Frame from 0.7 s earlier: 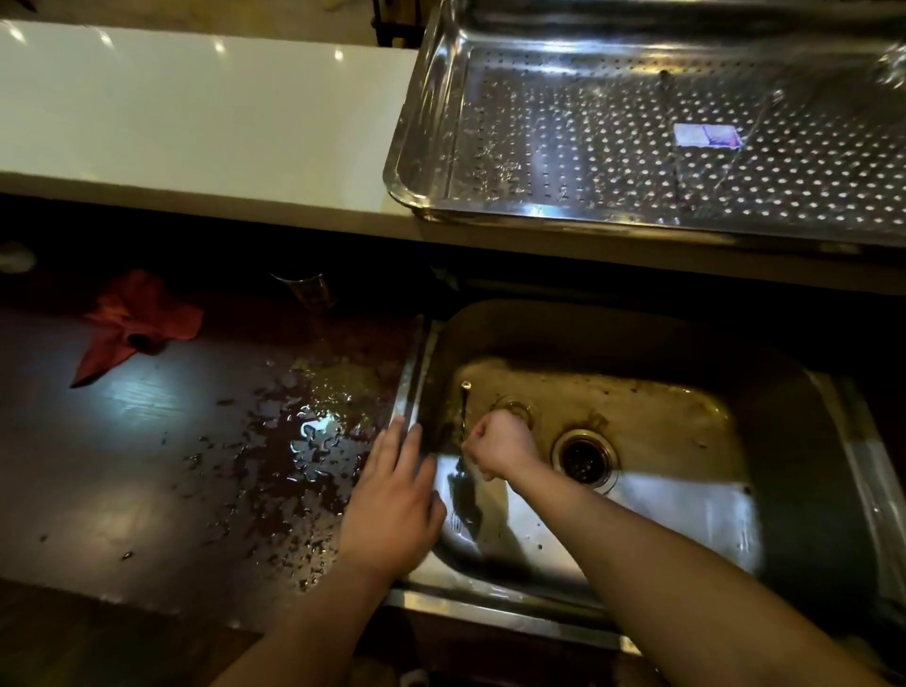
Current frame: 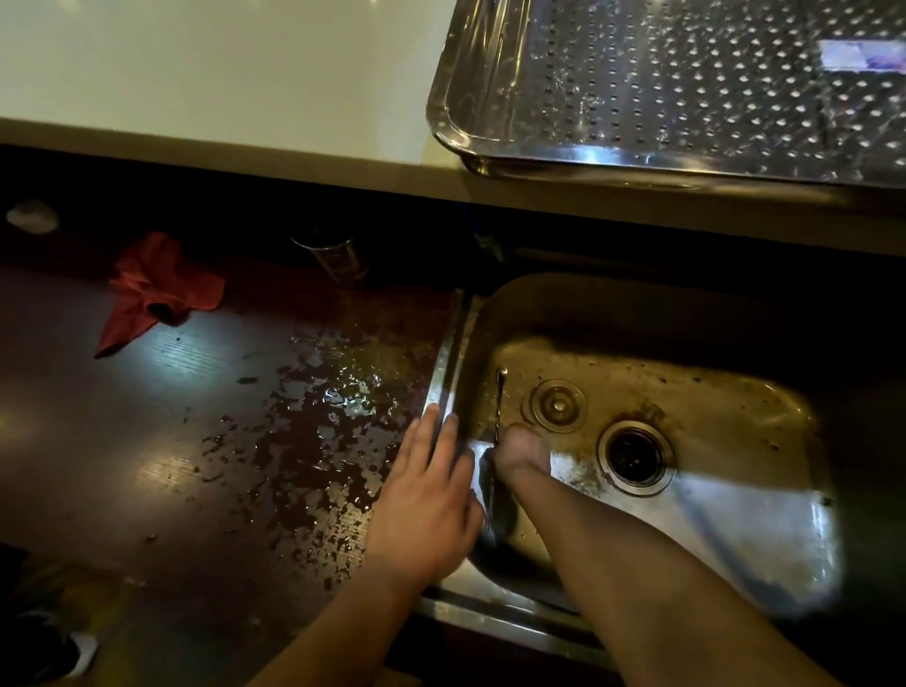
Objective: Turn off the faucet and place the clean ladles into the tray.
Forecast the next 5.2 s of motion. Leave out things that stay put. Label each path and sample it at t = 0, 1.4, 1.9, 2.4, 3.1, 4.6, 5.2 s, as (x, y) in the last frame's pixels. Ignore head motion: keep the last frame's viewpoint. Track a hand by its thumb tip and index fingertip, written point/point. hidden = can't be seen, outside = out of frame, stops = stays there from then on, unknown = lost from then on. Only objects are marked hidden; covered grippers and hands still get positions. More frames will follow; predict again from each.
long thin metal ladle: (498, 422) outside (755, 76) (755, 76) (755, 76) (751, 64) (744, 71)
long thin twisted metal ladle: (817, 64) (817, 64) (817, 64) (817, 64) (817, 64) (846, 64) (874, 68)
long thin metal ladle: (892, 78) hidden hidden outside (881, 99) outside outside
left hand: (476, 490)/(468, 447) (469, 485)/(459, 470) unknown
right hand: (492, 448)/(498, 449) outside (854, 22)/(847, 42) outside outside (875, 105)/(859, 116) outside

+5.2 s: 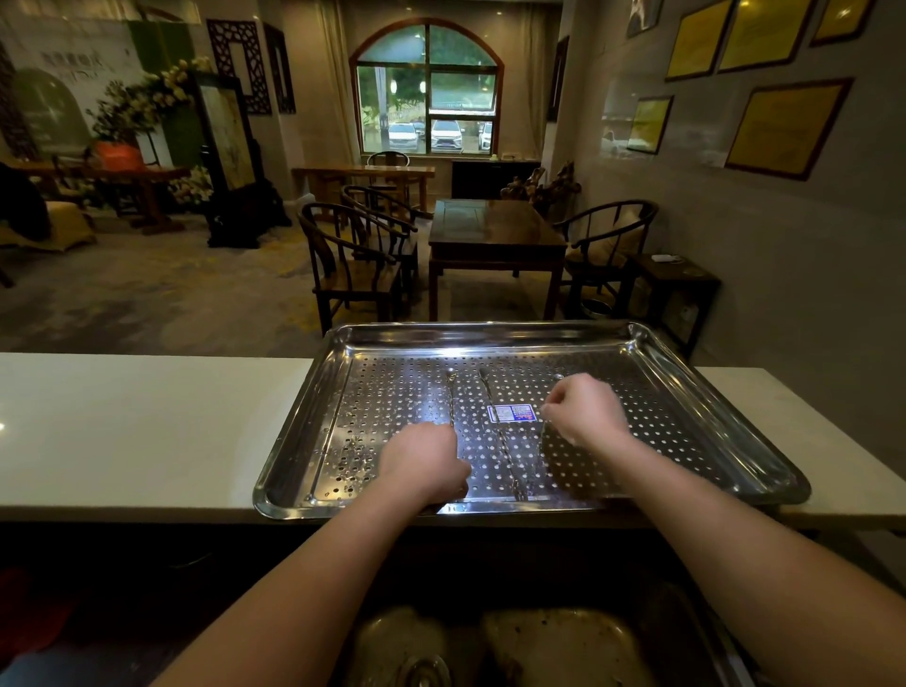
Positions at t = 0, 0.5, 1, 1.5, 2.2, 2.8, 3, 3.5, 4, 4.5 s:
long thin metal ladle: (545, 415) (564, 424) (554, 427) (542, 427) (542, 428) (537, 422) stops
right hand: (550, 409)/(549, 413) (559, 421)/(566, 422) (554, 424)/(556, 423) (548, 425)/(544, 430) (544, 427)/(541, 430) (514, 432)/(525, 444) (513, 447)/(517, 452) (512, 445)/(513, 446) (512, 436)/(524, 446) (562, 442)/(559, 448)

